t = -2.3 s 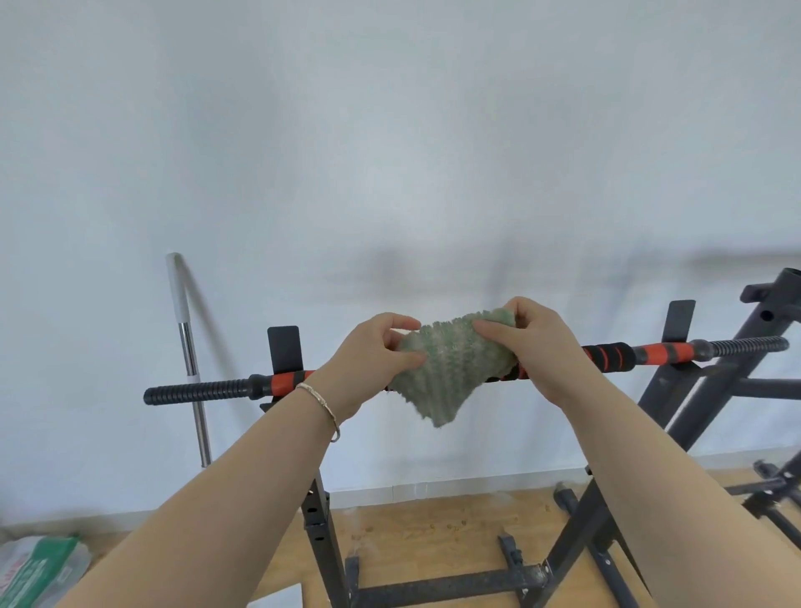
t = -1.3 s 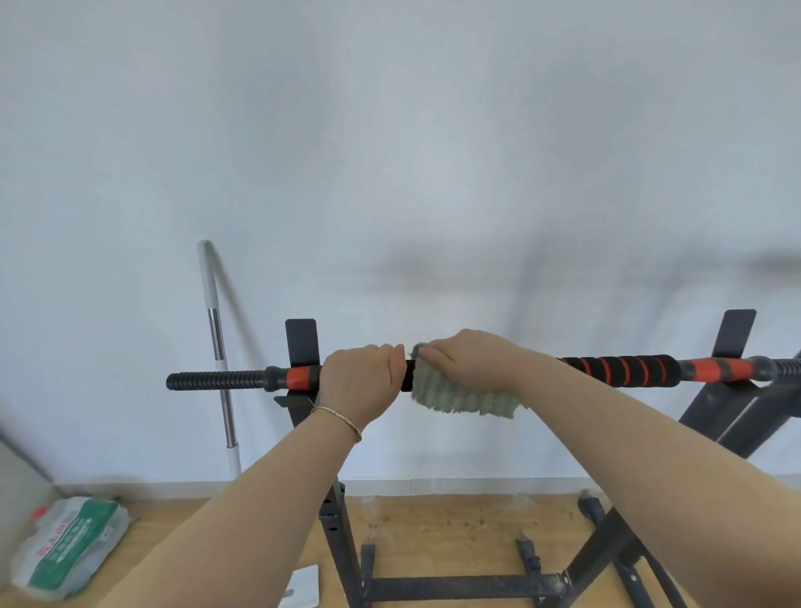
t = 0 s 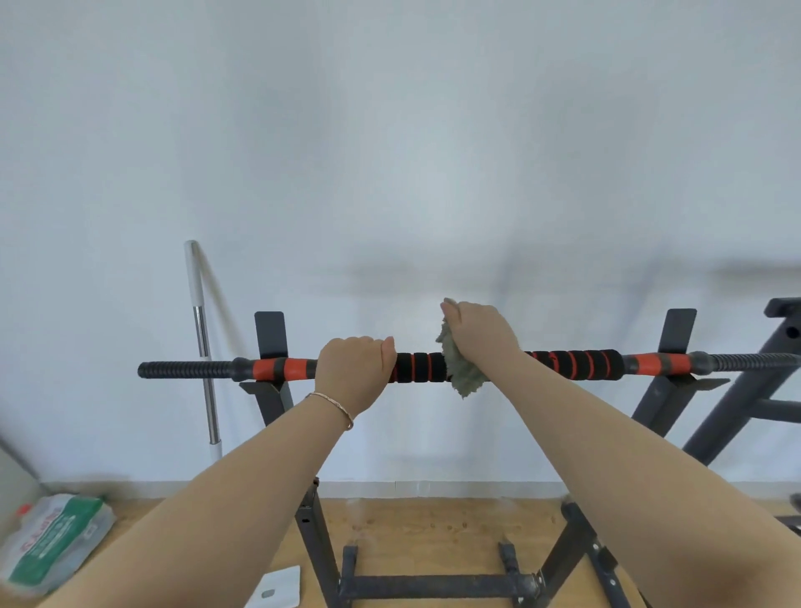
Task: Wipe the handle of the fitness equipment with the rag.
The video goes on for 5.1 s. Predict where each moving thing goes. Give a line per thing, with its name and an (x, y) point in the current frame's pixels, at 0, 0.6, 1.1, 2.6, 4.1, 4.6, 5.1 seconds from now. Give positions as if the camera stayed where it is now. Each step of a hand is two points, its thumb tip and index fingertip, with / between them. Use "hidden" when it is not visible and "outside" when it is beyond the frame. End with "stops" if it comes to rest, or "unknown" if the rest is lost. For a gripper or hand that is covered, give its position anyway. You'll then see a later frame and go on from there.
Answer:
green rag: (459, 356) (408, 380) (414, 360) (422, 341) (356, 378) (395, 372) (401, 353)
left hand: (356, 379)/(369, 371) (332, 356)/(339, 352) (319, 370)/(328, 363) (329, 352)/(337, 346) (305, 359)/(312, 355) (324, 354)/(333, 354) (323, 355)/(333, 356)
right hand: (450, 301)/(455, 333) (382, 343)/(394, 358) (391, 304)/(400, 337) (430, 296)/(432, 317) (358, 347)/(354, 334) (381, 357)/(391, 365) (396, 326)/(400, 317)

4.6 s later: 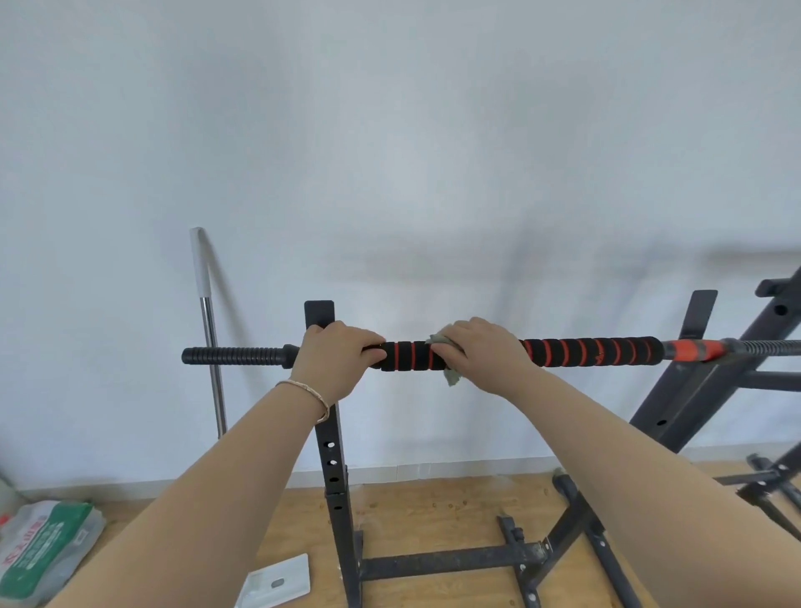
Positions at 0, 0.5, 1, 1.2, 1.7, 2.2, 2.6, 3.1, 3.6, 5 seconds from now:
green rag: (448, 357) (454, 338) (499, 317) (481, 354) (469, 347) (491, 299) (491, 338) (471, 326) (509, 298) (366, 343)
left hand: (379, 341)/(384, 342) (376, 343)/(384, 344) (361, 338)/(367, 331) (351, 340)/(357, 333) (362, 356)/(358, 353) (377, 341)/(378, 333) (425, 343)/(438, 327) (442, 329)/(428, 356) (425, 344)/(428, 327) (356, 321)/(354, 315)
right hand: (436, 343)/(441, 351) (452, 312)/(449, 304) (502, 275)/(504, 298) (468, 329)/(480, 351) (467, 319)/(483, 337) (505, 254)/(501, 264) (487, 353)/(489, 338) (474, 321)/(464, 328) (516, 278)/(494, 300) (384, 300)/(379, 292)

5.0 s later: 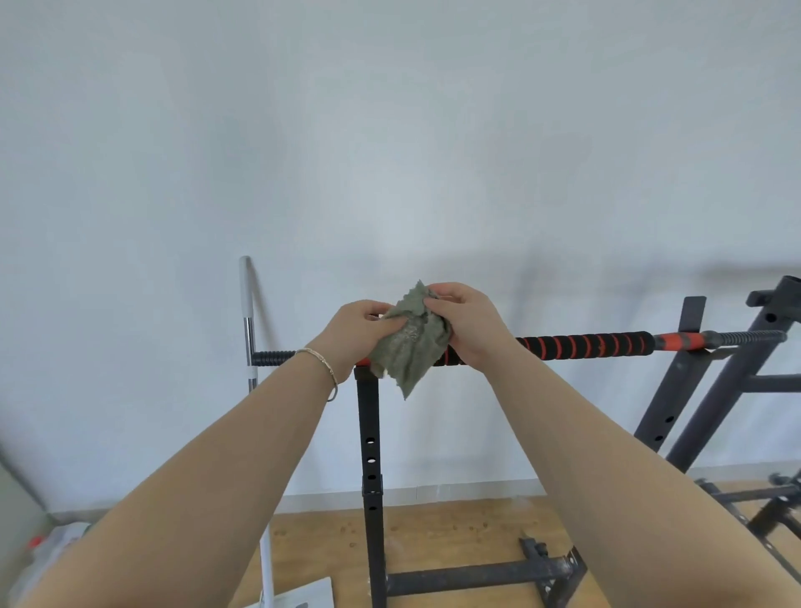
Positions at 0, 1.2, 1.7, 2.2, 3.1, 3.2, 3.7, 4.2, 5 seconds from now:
green rag: (412, 338) (524, 359) (529, 310) (499, 354) (432, 307) (425, 306) (415, 323) (402, 345) (369, 370)
left hand: (406, 319)/(402, 316) (463, 347)/(465, 346) (448, 355)/(456, 351) (430, 363)/(440, 356) (412, 320)/(414, 330) (410, 325)/(406, 327) (382, 329)/(382, 330) (375, 340)/(376, 340) (320, 374)/(319, 372)
right hand: (426, 303)/(421, 298) (513, 352)/(501, 337) (519, 277)/(514, 298) (498, 341)/(482, 338) (440, 279)/(430, 281) (433, 280)/(425, 282) (441, 293)/(434, 290) (419, 336)/(418, 342) (398, 371)/(393, 364)

